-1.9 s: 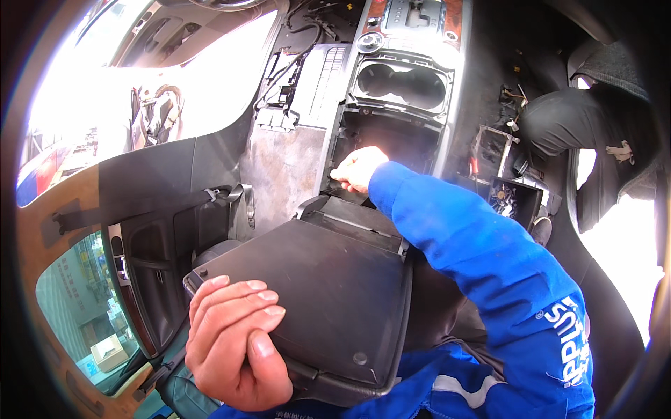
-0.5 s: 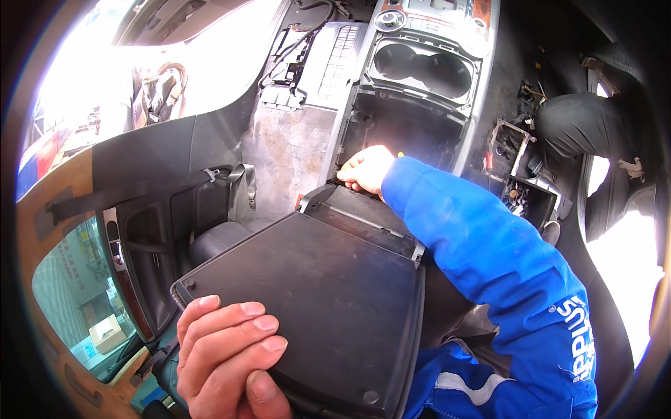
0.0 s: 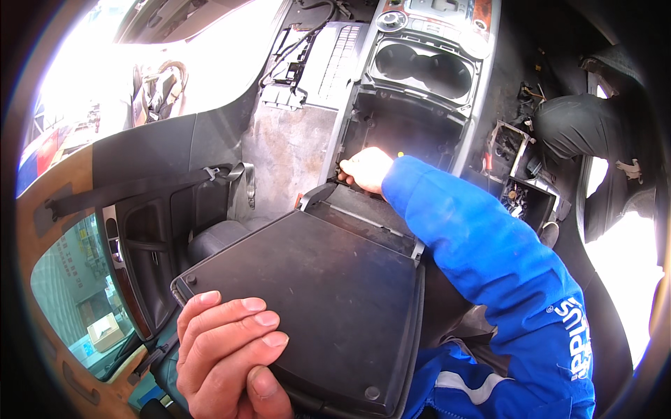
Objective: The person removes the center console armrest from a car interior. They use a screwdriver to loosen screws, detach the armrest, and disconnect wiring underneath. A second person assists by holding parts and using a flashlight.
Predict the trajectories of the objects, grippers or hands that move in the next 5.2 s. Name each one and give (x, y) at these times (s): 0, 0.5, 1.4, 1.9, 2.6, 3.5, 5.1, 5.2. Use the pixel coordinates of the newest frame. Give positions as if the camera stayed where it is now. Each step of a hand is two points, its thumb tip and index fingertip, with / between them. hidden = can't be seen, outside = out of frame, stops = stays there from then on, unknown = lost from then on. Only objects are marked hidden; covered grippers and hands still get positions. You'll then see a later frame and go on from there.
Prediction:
black padded armrest lid: (309, 306) (311, 305) (319, 309) (332, 316) (329, 316) (347, 313) (324, 280) (326, 281)
left hand: (276, 380)/(273, 342) (275, 381)/(272, 342) (271, 372)/(273, 339) (263, 353)/(271, 325) (266, 353)/(271, 326) (248, 363)/(260, 327) (224, 356)/(224, 316) (230, 358)/(227, 318)
right hand: (336, 169)/(341, 181) (335, 174)/(343, 182) (333, 176)/(345, 180) (334, 172)/(343, 173) (333, 163)/(341, 179) (511, 219)/(521, 209) (497, 214)/(513, 201) (499, 214)/(516, 198)

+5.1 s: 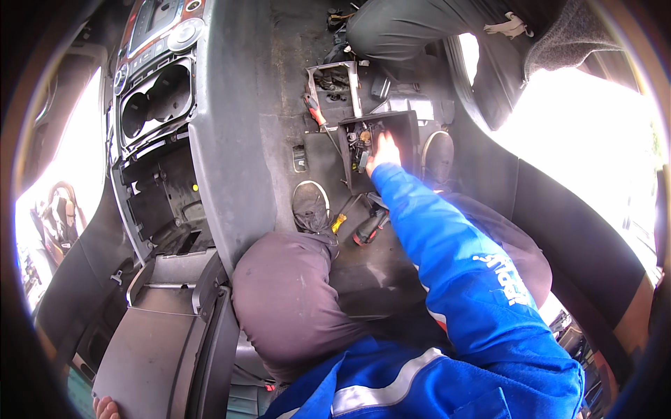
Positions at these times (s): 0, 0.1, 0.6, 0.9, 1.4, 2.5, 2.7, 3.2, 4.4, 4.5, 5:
black padded armrest lid: (157, 361) (158, 361) (159, 363) (158, 362) (157, 363) (157, 364) (159, 362) (157, 364) (107, 387) (98, 389) (112, 384)
small thin metal tool: hidden hidden hidden hidden hidden hidden hidden (364, 130) hidden hidden (184, 137)
left hand: outside/(113, 411) outside/(115, 412) outside/(115, 412) outside/(116, 413) outside/(115, 410) outside/(116, 413) outside/(115, 413) outside/(115, 411) outside unknown
right hand: (368, 159)/(381, 135) (372, 157)/(383, 130) (379, 133)/(386, 127) (376, 133)/(380, 132) (366, 135)/(362, 133) (365, 139)/(372, 137) (359, 134)/(369, 135) (369, 135)/(365, 134) (205, 205)/(194, 207) (219, 215)/(208, 215) (189, 128)/(175, 128)

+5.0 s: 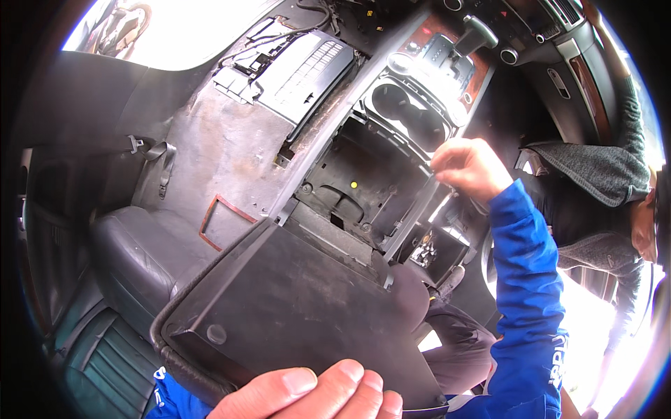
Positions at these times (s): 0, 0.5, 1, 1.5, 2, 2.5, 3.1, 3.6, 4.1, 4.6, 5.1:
black padded armrest lid: (299, 319) (301, 320) (292, 319) (286, 333) (303, 331) (314, 325) (324, 325) (318, 325) (313, 318) (328, 328) (407, 378)
small thin metal tool: (431, 175) (423, 167) (411, 197) (398, 225) (387, 249) (392, 241) (393, 239) (394, 238) (394, 237) (418, 228) hidden
left hand: outside/(394, 402) outside/(390, 403) outside/(381, 406) outside/(381, 413) outside/(378, 406) outside outside/(384, 412) outside/(385, 408) outside/(383, 412) outside/(360, 418) outside/(325, 406)
right hand: (441, 177)/(434, 165) (431, 170)/(428, 163) (416, 174)/(416, 168) (433, 227)/(430, 218) (390, 251)/(389, 259) (394, 241)/(402, 258) (397, 242)/(407, 261) (398, 240)/(409, 260) (393, 238)/(407, 260) (423, 236)/(422, 239) (432, 262)/(432, 260)

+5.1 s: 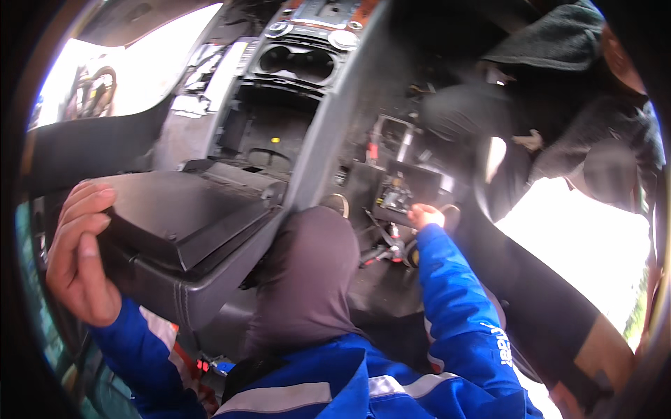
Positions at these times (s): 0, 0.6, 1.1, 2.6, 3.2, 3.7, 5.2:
black padded armrest lid: (183, 236) (165, 215) (187, 185) stops
left hand: (87, 238)/(100, 214) (71, 233)/(66, 191) (224, 303)/(217, 292) (228, 195)/(225, 184) (219, 196)/(216, 186) (214, 195)/(211, 184) (208, 285)/(204, 271)
right hand: (414, 206)/(414, 205) (392, 210)/(392, 204) (368, 246)/(370, 234) (291, 219)/(309, 196) (289, 225)/(315, 192) (303, 233)/(324, 198) (355, 248)/(352, 244)

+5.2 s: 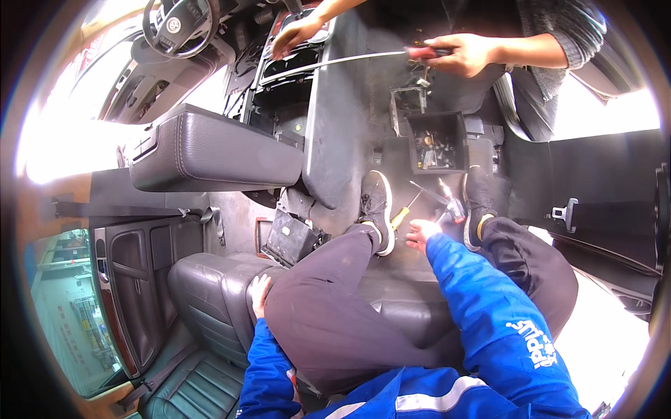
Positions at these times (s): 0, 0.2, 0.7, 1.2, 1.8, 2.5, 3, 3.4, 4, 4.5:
black plastic console module: (291, 238) (291, 238) (291, 238) (291, 238) (307, 228) (316, 226) (292, 247) (302, 249) (295, 258) (292, 256)
left hand: (272, 290)/(266, 277) (272, 285)/(272, 275) (274, 276)/(271, 269) (286, 282)/(285, 276) (285, 228)/(272, 234) (294, 243)/(299, 241) (273, 275)/(275, 257) (277, 276)/(276, 259) (283, 287)/(278, 263) (284, 285)/(275, 261)
right hand: (412, 221)/(410, 220) (411, 227)/(410, 226) (408, 223)/(405, 221) (438, 235)/(438, 236) (370, 230)/(375, 217) (339, 246)/(344, 224) (327, 252)/(329, 235) (325, 207)/(329, 209) (316, 212)/(314, 192) (304, 190)/(303, 183)

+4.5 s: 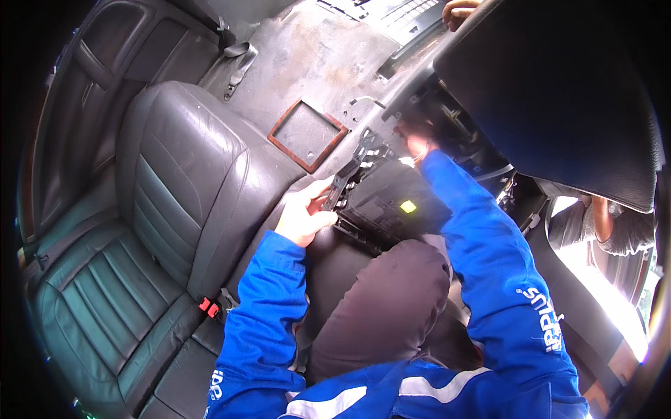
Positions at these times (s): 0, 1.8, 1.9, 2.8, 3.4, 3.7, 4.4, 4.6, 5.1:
black plastic console module: (386, 199) (395, 187) (392, 184) (393, 154) (359, 166) (348, 168) (368, 175) (373, 175) (387, 188)
left hand: (334, 219)/(337, 179) (344, 193)/(342, 176) (349, 187)/(349, 175) (357, 151)/(352, 141) (325, 184)/(323, 178) (295, 185)/(304, 167) (321, 172)/(332, 155) (326, 164)/(338, 148) (333, 167)/(344, 157)
right hand: (399, 123)/(400, 114) (429, 163)/(419, 162) (445, 175)/(428, 175) (449, 245)/(449, 231) (423, 217)/(419, 197) (427, 223)/(418, 197) (416, 228)/(408, 196) (417, 233)/(416, 204) (415, 239)/(418, 212)

